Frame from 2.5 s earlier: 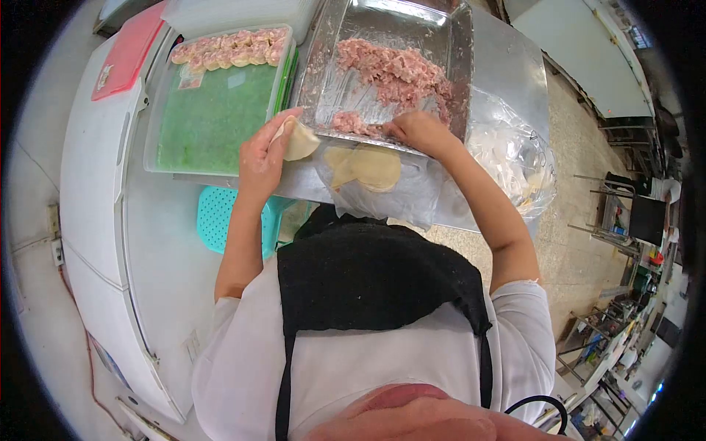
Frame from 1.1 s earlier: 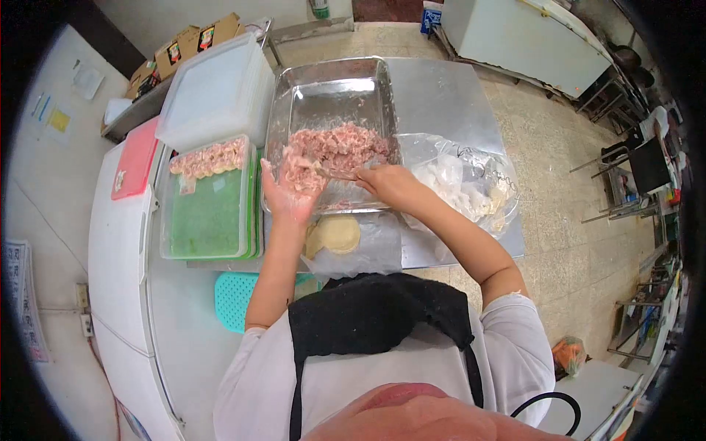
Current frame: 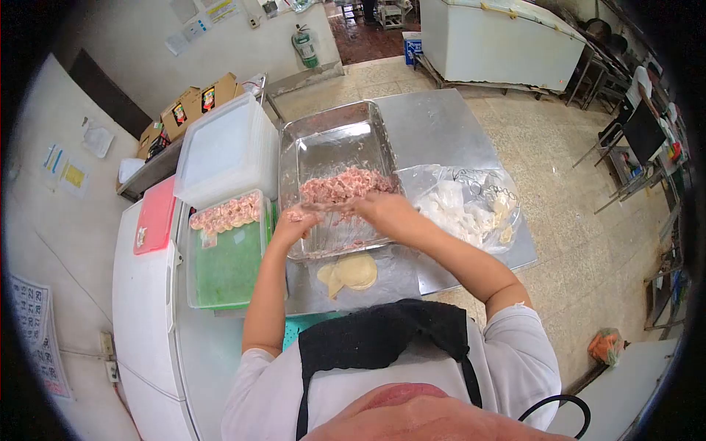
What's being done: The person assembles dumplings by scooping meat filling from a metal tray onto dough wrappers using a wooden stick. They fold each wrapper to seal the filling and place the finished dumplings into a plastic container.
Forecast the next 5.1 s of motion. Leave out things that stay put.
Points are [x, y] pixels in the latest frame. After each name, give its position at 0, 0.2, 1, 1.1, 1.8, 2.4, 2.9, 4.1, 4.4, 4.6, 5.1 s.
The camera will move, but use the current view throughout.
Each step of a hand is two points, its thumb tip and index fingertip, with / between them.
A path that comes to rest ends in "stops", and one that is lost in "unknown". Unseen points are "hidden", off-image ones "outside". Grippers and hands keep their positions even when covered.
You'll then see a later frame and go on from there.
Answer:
wooden spreading stick: [329, 206] [364, 204] [376, 209] [368, 219] [366, 196] [251, 250] [317, 250] [372, 217] [364, 205] [368, 239] [363, 236]
dough wrapper / meat dumpling: [298, 214] [303, 216] [338, 210] [337, 220] [314, 219] [246, 250] [195, 254] [197, 222] stops
left hand: [321, 218]/[314, 215] [327, 223]/[318, 208] [363, 213]/[354, 192] [363, 223]/[356, 210] [339, 220]/[329, 212] [257, 260]/[250, 250] [199, 262]/[192, 250] [304, 279]/[306, 264] [342, 275]/[338, 268] [342, 278]/[340, 273] [326, 262]/[325, 263]
right hand: [365, 214]/[360, 207] [381, 207]/[377, 203] [404, 211]/[399, 208] [400, 217]/[395, 214] [395, 202]/[394, 200] [276, 260]/[281, 247] [332, 270]/[336, 259] [381, 217]/[392, 215] [379, 202]/[380, 202] [388, 228]/[389, 228] [377, 228]/[381, 225]

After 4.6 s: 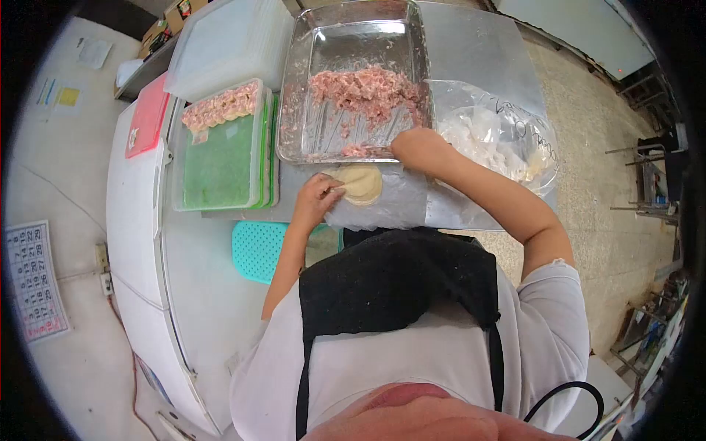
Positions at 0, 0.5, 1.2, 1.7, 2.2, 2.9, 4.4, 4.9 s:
wooden spreading stick: [379, 151] [373, 147] [312, 154] [335, 127] [345, 116] [345, 135] [263, 143] [324, 151]
dough wrapper / meat dumpling: [340, 185] [338, 174] [263, 171] [269, 165] [325, 125] [320, 125] [240, 132] [246, 131]
left hand: [341, 191]/[340, 184] [324, 170]/[323, 171] [263, 159]/[267, 148] [261, 161]/[258, 160] [297, 110]/[320, 95] [275, 111]/[315, 100] [250, 150]/[251, 128] [247, 155]/[254, 100]
right hand: [405, 143]/[407, 144] [393, 141]/[398, 138] [333, 153]/[338, 151] [344, 130]/[349, 139] [354, 120]/[348, 127] [382, 141]/[386, 134] [281, 158]/[287, 145] [331, 170]/[339, 161]

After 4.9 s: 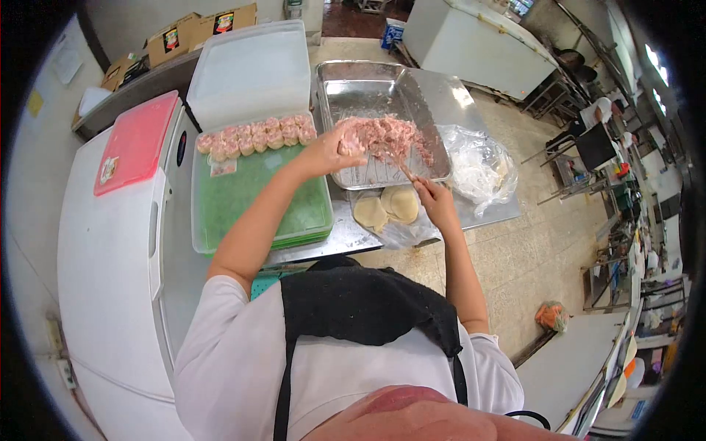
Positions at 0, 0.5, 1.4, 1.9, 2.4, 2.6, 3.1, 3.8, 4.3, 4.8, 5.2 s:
wooden spreading stick: [404, 169] [386, 178] [387, 166] [381, 170] [378, 170] [377, 169] [371, 170] [370, 175] [369, 175] [364, 173] [364, 175]
dough wrapper / meat dumpling: [352, 143] [353, 159] [356, 167] [353, 164] [354, 169] [355, 170] [355, 172] [358, 172] [357, 171] [358, 161] [348, 158]
left hand: [366, 161]/[354, 119] [365, 173]/[367, 139] [368, 182]/[359, 170] [366, 182]/[357, 168] [368, 184]/[355, 172] [369, 185]/[356, 173] [369, 187]/[356, 175] [366, 186]/[361, 176] [367, 184]/[362, 174] [365, 181]/[363, 170] [357, 175]/[356, 165]
right hand: [417, 181]/[414, 176] [400, 195]/[397, 188] [409, 188]/[402, 182] [402, 189]/[394, 185] [398, 189]/[390, 183] [397, 188]/[390, 183] [392, 187]/[384, 182] [390, 192]/[383, 189] [390, 192]/[383, 189] [387, 189]/[380, 188] [390, 186]/[387, 177]

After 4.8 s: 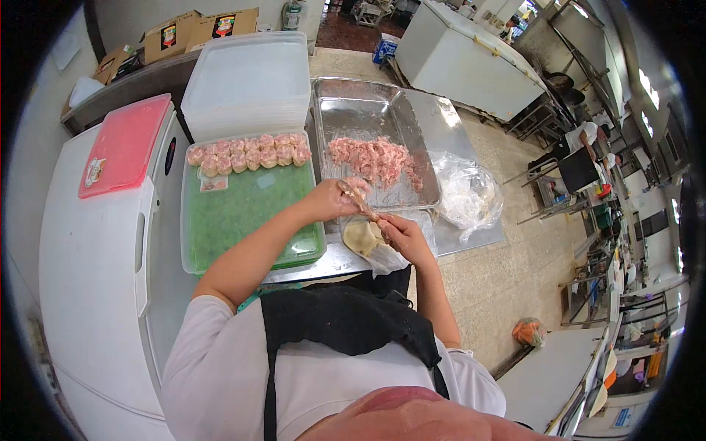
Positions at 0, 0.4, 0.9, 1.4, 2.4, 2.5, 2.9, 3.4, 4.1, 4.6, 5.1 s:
wooden spreading stick: [360, 202] [359, 203] [400, 185] [368, 186] [378, 179] [375, 173] [385, 182] [392, 197] [400, 199] [443, 224] [498, 246]
dough wrapper / meat dumpling: [354, 190] [341, 185] [341, 158] [344, 157] [336, 154] [337, 150] [288, 148] [196, 163] [191, 167] [217, 167] [195, 168]
stack of round dough wrappers: [376, 232] [376, 232] [376, 232] [376, 232] [376, 232] [376, 232] [376, 232] [376, 232] [376, 232] [376, 232] [390, 225]
left hand: [361, 210]/[358, 198] [352, 203]/[352, 193] [366, 175]/[366, 161] [367, 185]/[361, 159] [353, 172]/[351, 150] [351, 178]/[351, 154] [296, 168]/[294, 146] [197, 168]/[190, 146] [198, 173]/[189, 160] [302, 175]/[296, 162] [411, 232]/[398, 214]
right hand: [381, 219]/[374, 217] [385, 216]/[382, 207] [418, 198]/[416, 194] [395, 209]/[393, 202] [405, 198]/[406, 187] [408, 193]/[411, 183] [401, 195]/[399, 186] [410, 217]/[407, 211] [417, 220]/[412, 215] [461, 245]/[455, 241] [512, 262]/[506, 257]

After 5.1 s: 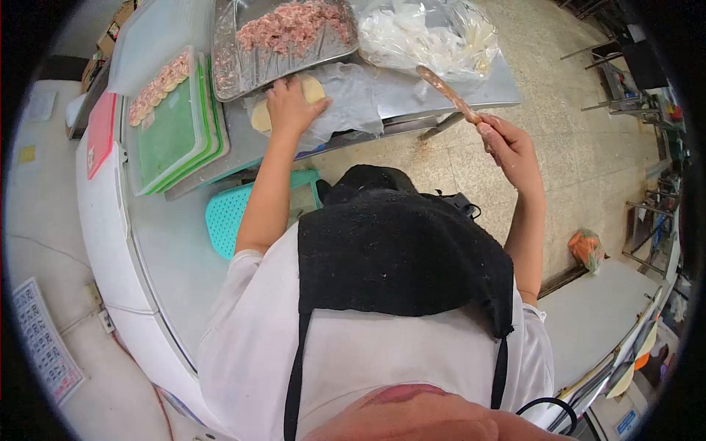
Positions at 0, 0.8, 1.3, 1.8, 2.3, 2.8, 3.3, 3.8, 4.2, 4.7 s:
wooden spreading stick: [449, 95] [526, 130] [461, 90] [312, 72] [262, 103] [259, 103] [280, 74] [304, 49] [306, 49] [248, 68]
stack of round dough wrappers: [307, 93] [305, 99] [302, 103] [298, 100] [284, 106] [278, 107] [295, 77] [308, 58] [305, 56] [248, 77]
small bunch of round dough wrappers: [263, 117] [291, 89] [272, 105] [246, 108] [245, 116] [257, 118] [253, 102] [271, 96] [266, 93] [249, 109]
left hand: [322, 95]/[298, 78] [302, 94]/[288, 79] [283, 102]/[269, 92] [296, 106]/[287, 77] [244, 125]/[241, 117] [269, 122]/[263, 107] [279, 110]/[276, 99] [301, 99]/[296, 86] [265, 97]/[266, 91] [251, 115]/[244, 102]
right hand: [481, 125]/[475, 117] [543, 163]/[534, 154] [494, 115]/[485, 110] [344, 75]/[345, 74] [291, 115]/[283, 91] [288, 112]/[280, 93] [308, 87]/[305, 70] [332, 70]/[331, 52] [336, 66]/[335, 50] [280, 84]/[281, 67]

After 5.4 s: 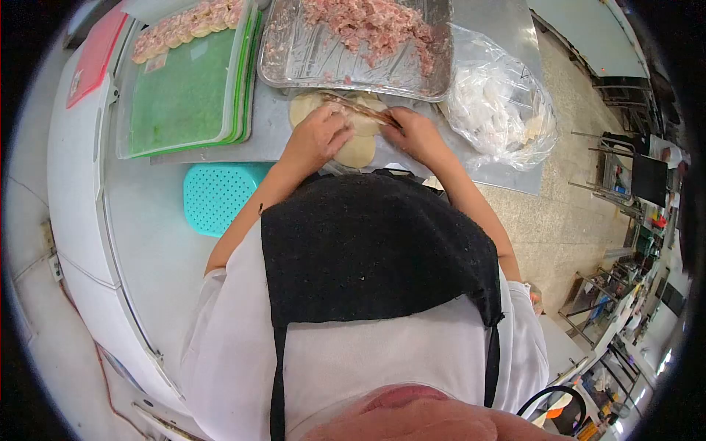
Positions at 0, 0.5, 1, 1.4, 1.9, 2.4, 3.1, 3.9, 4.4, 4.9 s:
wooden spreading stick: [359, 108] [398, 78] [366, 95] [388, 118] [373, 89] [378, 68] outside [382, 42] [347, 15] [426, 5]
stack of round dough wrappers: [364, 119] [342, 118] [342, 118] [338, 123] [343, 120] [354, 116] [344, 117] stops
single round dough wrapper: hidden hidden hidden hidden hidden [353, 123] [277, 15] [263, 21] stops
left hand: [350, 138]/[348, 123] [351, 143]/[352, 125] [331, 124]/[327, 114] [329, 115]/[329, 102] [330, 127]/[333, 113] [354, 123]/[354, 119] [269, 18]/[262, 13] [254, 24]/[248, 17] [256, 26]/[250, 18] [258, 25]/[254, 18]
right hand: [383, 130]/[386, 112] [428, 109]/[433, 103] [385, 127]/[397, 114] [419, 137]/[427, 133] [392, 120]/[394, 108] [415, 98]/[410, 85] [442, 2]/[451, 6] [395, 33]/[412, 33] [359, 12]/[361, 10] outside/[458, 2]

